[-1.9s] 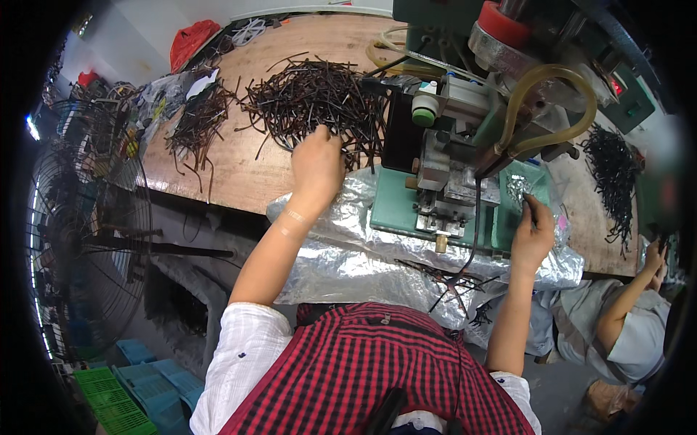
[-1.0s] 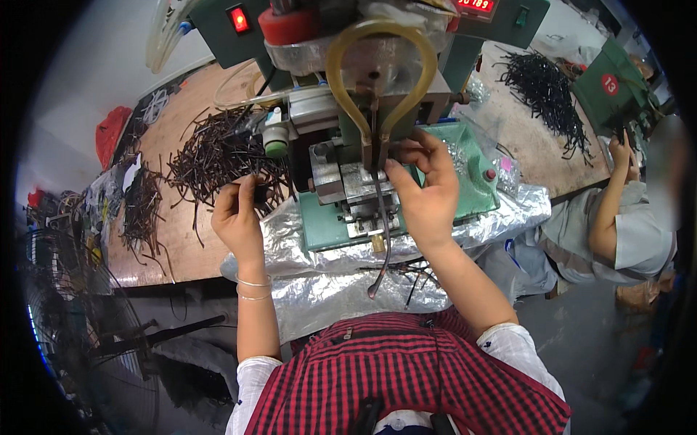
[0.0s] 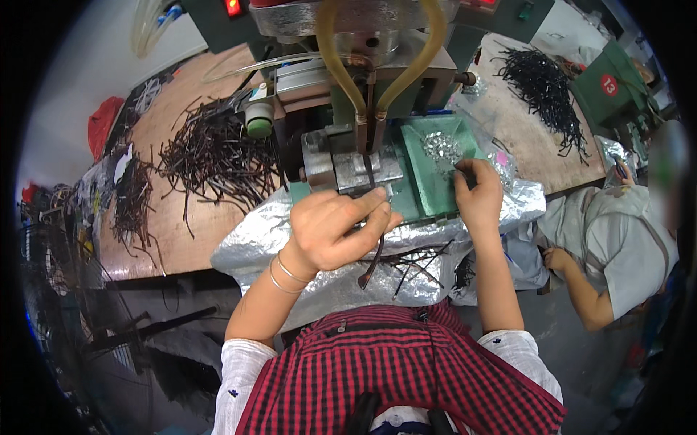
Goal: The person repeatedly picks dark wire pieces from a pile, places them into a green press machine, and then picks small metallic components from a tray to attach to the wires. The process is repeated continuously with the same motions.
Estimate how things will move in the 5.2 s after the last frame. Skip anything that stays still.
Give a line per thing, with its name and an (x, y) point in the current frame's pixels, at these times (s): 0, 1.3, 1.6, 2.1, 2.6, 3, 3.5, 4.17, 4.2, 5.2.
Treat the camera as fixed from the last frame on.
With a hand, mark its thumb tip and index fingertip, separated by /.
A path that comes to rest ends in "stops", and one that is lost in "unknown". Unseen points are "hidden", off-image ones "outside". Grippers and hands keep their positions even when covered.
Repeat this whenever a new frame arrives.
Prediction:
dark brown wire piece: hidden hidden (233, 178) (377, 236) (379, 232) (379, 232) (379, 232) hidden hidden hidden
dark brown wire piece: hidden hidden hidden hidden hidden hidden (197, 201) (337, 220) (354, 221) (374, 227)
left hand: (389, 217)/(384, 210) (210, 178)/(214, 174) (239, 178)/(239, 175) (381, 213)/(379, 208) (374, 222)/(376, 207) (199, 213)/(200, 206) (194, 209)/(190, 202) (340, 228)/(330, 224) (354, 229)/(345, 223) (210, 219)/(208, 210)
right hand: (458, 173)/(462, 166) (414, 161)/(415, 144) (374, 159)/(404, 115) (448, 155)/(456, 118) (443, 170)/(447, 164) (454, 161)/(454, 153) (472, 183)/(470, 172) (371, 189)/(390, 122) (376, 185)/(392, 120) (454, 162)/(455, 155)

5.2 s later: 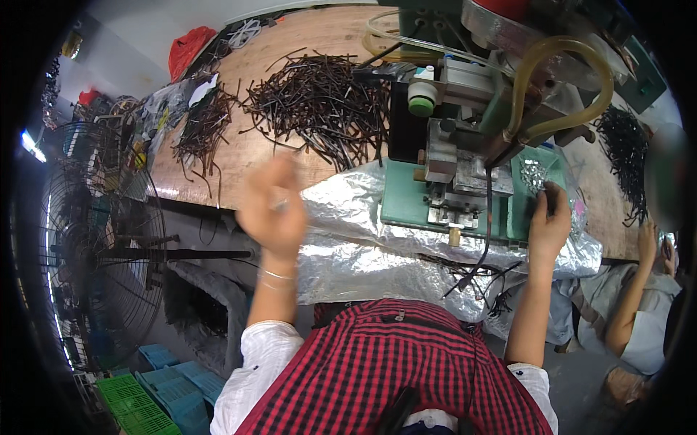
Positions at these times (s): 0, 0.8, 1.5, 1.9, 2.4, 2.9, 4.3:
dark brown wire piece: hidden (328, 132) (465, 219) (469, 243) (485, 232) (485, 232) hidden
left hand: (301, 167)/(303, 158) (312, 130)/(316, 122) (462, 226)/(473, 221) (479, 224)/(488, 222) (429, 227)/(442, 214) (268, 148)/(262, 146) (481, 235)/(482, 225)
right hand: (541, 193)/(544, 187) (514, 173)/(515, 162) (508, 183)/(523, 142) (555, 199)/(559, 185) (532, 209)/(535, 206) (541, 207)/(542, 197) (511, 188)/(523, 151)

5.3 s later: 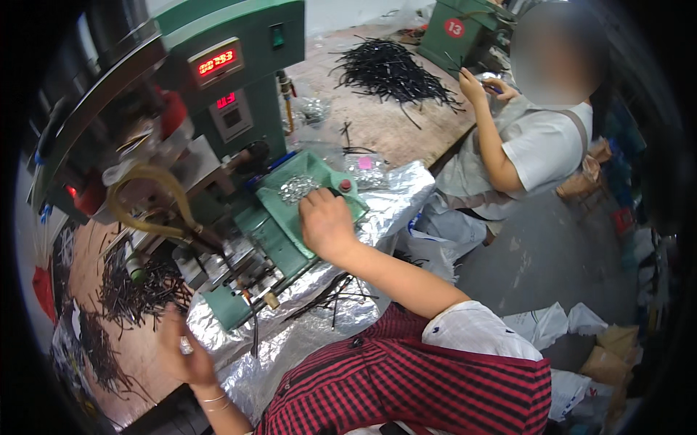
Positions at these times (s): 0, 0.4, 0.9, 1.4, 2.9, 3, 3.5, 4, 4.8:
dark brown wire piece: hidden hidden hidden (138, 298) (268, 292) (269, 292) (277, 284) (277, 284) (253, 287)
left hand: (185, 318)/(178, 308) (165, 315)/(160, 300) (130, 303)/(125, 291) (129, 304)/(134, 289) (272, 286)/(255, 284) (272, 285)/(256, 283) (247, 324)/(233, 316) (182, 294)/(177, 288) (132, 300)/(135, 291)
right hand: (307, 218)/(307, 212) (303, 217)/(306, 212) (319, 200)/(316, 194) (234, 242)/(228, 227) (334, 184)/(323, 168) (334, 192)/(324, 179) (321, 205)/(322, 200) (328, 204)/(323, 198) (227, 243)/(231, 197)

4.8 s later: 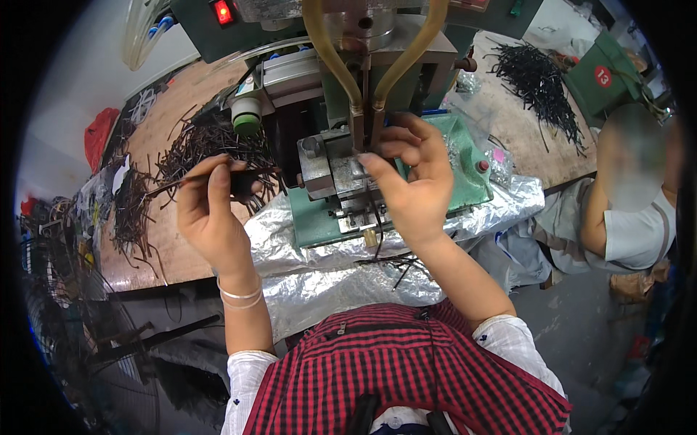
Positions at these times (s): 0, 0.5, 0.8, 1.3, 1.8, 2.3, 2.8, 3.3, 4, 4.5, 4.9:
dark brown wire piece: (205, 177) (377, 227) (377, 230) (384, 226) (384, 226) (375, 227) hidden hidden hidden hidden hidden
dark brown wire piece: hidden hidden hidden hidden hidden (230, 182) (376, 224) (373, 231) (382, 225) (382, 225) (374, 225)
left hand: (216, 172)/(224, 164) (385, 218)/(384, 210) (384, 218)/(384, 208) (219, 198)/(213, 193) (222, 175)/(222, 166) (220, 169)/(231, 170) (383, 223)/(379, 213) (382, 217)/(383, 207) (233, 188)/(226, 192) (254, 182)/(243, 191) (245, 183)/(243, 186)
right hand: (367, 161)/(393, 118) (454, 143)/(465, 111) (453, 181)/(456, 171) (458, 173)/(459, 164) (467, 184)/(466, 176) (372, 157)/(396, 121) (444, 163)/(443, 140) (448, 175)/(453, 169) (432, 160)/(432, 151) (437, 177)/(437, 164) (370, 159)/(389, 123)

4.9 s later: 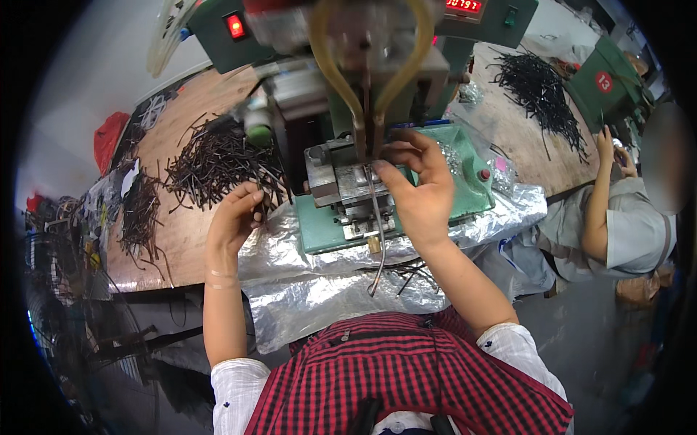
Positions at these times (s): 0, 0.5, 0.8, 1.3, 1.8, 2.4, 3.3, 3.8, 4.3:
dark brown wire piece: (259, 198) (383, 229) (381, 234) (385, 230) (385, 230) (385, 230) hidden hidden hidden
dark brown wire piece: hidden hidden hidden hidden hidden (248, 190) (387, 231) (380, 239) (413, 226)
left hand: (257, 189)/(254, 191) (388, 225)/(386, 218) (388, 224)/(387, 217) (362, 240)/(369, 226) (263, 197)/(253, 198) (242, 173)/(244, 182) (384, 222)/(388, 218) (378, 220)/(386, 216) (212, 216)/(210, 209)
right hand: (377, 167)/(395, 134) (446, 178)/(446, 159) (467, 169)/(470, 154) (453, 185)/(457, 181) (442, 177)/(441, 171) (400, 162)/(400, 148) (440, 196)/(440, 175) (448, 195)/(451, 187) (466, 181)/(462, 167)

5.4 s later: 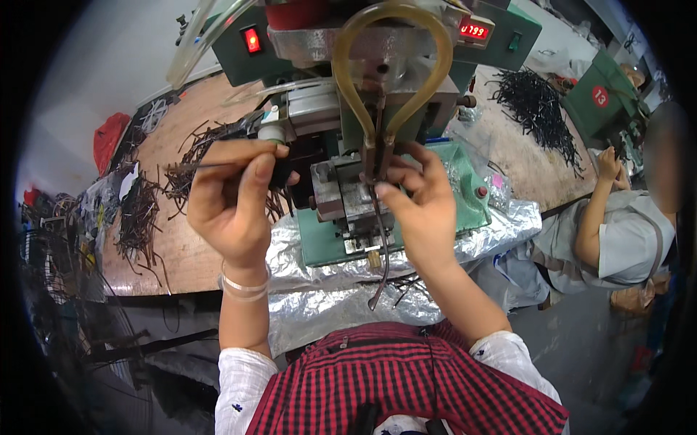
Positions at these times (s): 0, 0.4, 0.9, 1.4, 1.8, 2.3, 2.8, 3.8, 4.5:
dark brown wire piece: (227, 164) (385, 245) (387, 250) (403, 242) (403, 242) (382, 246) hidden hidden hidden
dark brown wire piece: hidden hidden hidden hidden (219, 193) (242, 201) (388, 247) stops
left hand: (259, 173)/(254, 164) (390, 250)/(392, 241) (390, 250)/(391, 239) (219, 208)/(217, 205) (221, 192)/(218, 186) (228, 189)/(238, 191) (396, 243)/(388, 237) (215, 214)/(212, 207) (222, 195)/(218, 188)
right hand: (377, 193)/(397, 146) (463, 181)/(451, 167) (439, 207)/(443, 200) (448, 191)/(450, 186) (458, 211)/(456, 201) (377, 185)/(400, 146) (443, 201)/(445, 179) (452, 189)/(453, 183) (441, 196)/(440, 186)

